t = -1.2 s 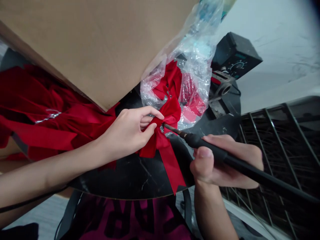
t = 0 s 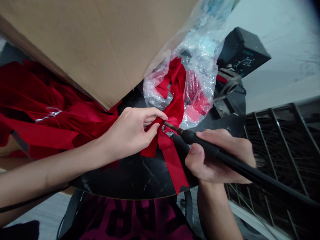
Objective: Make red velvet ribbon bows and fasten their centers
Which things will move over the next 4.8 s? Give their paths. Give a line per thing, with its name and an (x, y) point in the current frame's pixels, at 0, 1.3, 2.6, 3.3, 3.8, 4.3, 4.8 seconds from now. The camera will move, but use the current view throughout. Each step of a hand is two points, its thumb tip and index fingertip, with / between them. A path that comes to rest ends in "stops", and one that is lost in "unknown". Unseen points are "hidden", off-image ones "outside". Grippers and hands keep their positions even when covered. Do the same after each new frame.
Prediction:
red velvet ribbon bow: (162, 127) (162, 126) (172, 126) (68, 170) (13, 194) hidden hidden
black soldering iron: (222, 156) (218, 168) (299, 122) (243, 92) (244, 96) stops
left hand: (160, 126)/(168, 121) (158, 126)/(168, 121) (169, 127)/(178, 121) unknown
right hand: (192, 140)/(194, 137) (186, 147)/(188, 144) (309, 117)/(312, 121) (231, 91)/(235, 87) (46, 124)/(63, 119) (50, 115)/(57, 103) unknown

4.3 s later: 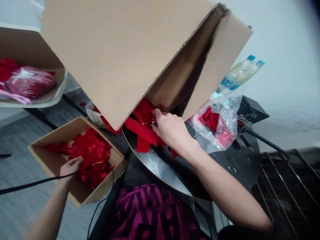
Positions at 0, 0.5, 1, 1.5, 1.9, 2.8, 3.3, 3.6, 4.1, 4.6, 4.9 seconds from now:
red velvet ribbon bow: (149, 124) (263, 183) (221, 162) (210, 153) (211, 151) (211, 151) (211, 151) (211, 151) (211, 151) (220, 164) (221, 160)
short red velvet strip: hidden hidden hidden (208, 117) (224, 127) (227, 128) (230, 128) (228, 129) (230, 135) (235, 174) (270, 157)
left hand: (90, 157)/(87, 162) (180, 172)/(182, 157) (234, 164)/(224, 169) (219, 152)/(216, 151) (229, 124)/(221, 121) (229, 128)/(228, 126) (227, 129)/(225, 124) (226, 129)/(223, 124) (222, 139)/(219, 134) (228, 159)/(216, 159) (230, 140)/(226, 134)
right hand: (155, 123)/(155, 117) (256, 182)/(262, 164) (220, 125)/(215, 121) (210, 120)/(203, 120) (232, 132)/(231, 120) (233, 131)/(234, 126) (235, 130)/(239, 128) (231, 132)/(231, 124) (235, 136)/(232, 137) (239, 175)/(233, 176) (266, 159)/(256, 160)

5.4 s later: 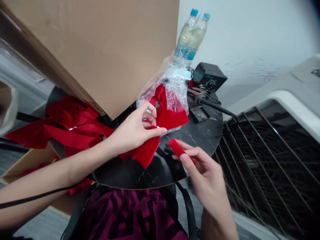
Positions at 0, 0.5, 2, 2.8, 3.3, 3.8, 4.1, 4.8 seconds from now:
red velvet ribbon bow: (157, 128) (153, 146) (154, 118) (155, 119) (156, 122) (154, 125) (152, 126) (142, 112)
short red velvet strip: (178, 150) (166, 151) (157, 121) (158, 121) (161, 124) (159, 127) hidden hidden
left hand: (169, 131)/(157, 121) (164, 136)/(170, 129) (155, 118)/(150, 116) (154, 119)/(145, 115) (156, 126)/(157, 120) (156, 132)/(148, 117) (153, 129)/(151, 134) (147, 115)/(140, 117)
right hand: (178, 154)/(177, 157) (174, 149)/(173, 153) (161, 126)/(167, 128) (162, 126)/(169, 133) (161, 124)/(168, 131) (161, 127)/(167, 131) (162, 142)/(158, 147) (173, 152)/(168, 151)

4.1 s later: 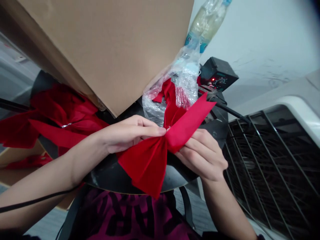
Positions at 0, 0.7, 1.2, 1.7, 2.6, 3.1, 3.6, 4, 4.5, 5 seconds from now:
red velvet ribbon bow: (167, 131) (158, 115) (158, 116) (160, 120) (162, 130) (157, 140) (159, 143) (159, 139) (162, 131) (161, 129)
short red velvet strip: hidden hidden hidden hidden (169, 134) (158, 140) (162, 142) (161, 136) (162, 130) (161, 128)
left hand: (167, 134)/(164, 139) (160, 117)/(151, 118) (158, 120)/(149, 119) (161, 119)/(152, 121) (164, 130)/(159, 133) (163, 142)/(157, 124) (164, 146)/(162, 126) (162, 143)/(160, 139) (164, 137)/(159, 130) (165, 132)/(158, 131)
right hand: (173, 146)/(170, 153) (185, 158)/(180, 158) (165, 134)/(166, 126) (189, 136)/(187, 126) (175, 145)/(167, 139) (165, 142)/(158, 142) (161, 144)/(159, 141) (168, 136)/(163, 131) (167, 138)/(169, 137) (173, 138)/(168, 135)

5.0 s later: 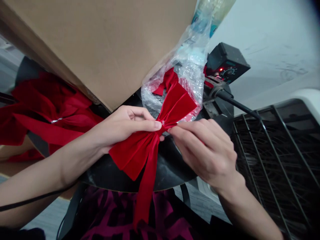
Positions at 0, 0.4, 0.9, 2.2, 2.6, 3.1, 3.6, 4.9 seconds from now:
black soldering iron: (233, 101) (233, 101) (233, 101) (215, 158) (209, 154) (200, 156) (197, 152) (192, 159)
red velvet ribbon bow: (162, 125) (161, 116) (162, 122) (157, 130) stops
short red velvet strip: (162, 125) (160, 114) (162, 121) hidden hidden hidden hidden hidden
left hand: (166, 129)/(158, 128) (162, 117)/(156, 115) (163, 124)/(154, 117) (158, 134)/(163, 128) (158, 135)/(164, 128) (156, 135)/(164, 128) (156, 135)/(164, 128) (153, 136)/(163, 128)
right hand: (175, 135)/(170, 132) (166, 132)/(167, 126) (185, 127)/(182, 128) (199, 147)/(200, 146) (195, 144)/(193, 142) (184, 146)/(187, 145) (182, 143)/(186, 144) (182, 153)/(186, 153)

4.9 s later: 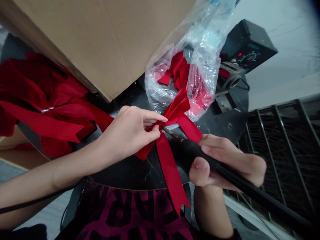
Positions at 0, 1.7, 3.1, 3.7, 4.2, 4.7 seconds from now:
black soldering iron: (220, 169) hidden (248, 91) stops
red velvet ribbon bow: (162, 125) (172, 127) (28, 174) hidden hidden hidden
red velvet ribbon bow: (47, 109) (47, 109) (46, 114) (38, 126) outside (51, 190)
left hand: (158, 131)/(169, 122) (167, 131)/(177, 121) (18, 170)/(25, 171) outside outside (68, 196)/(85, 177)

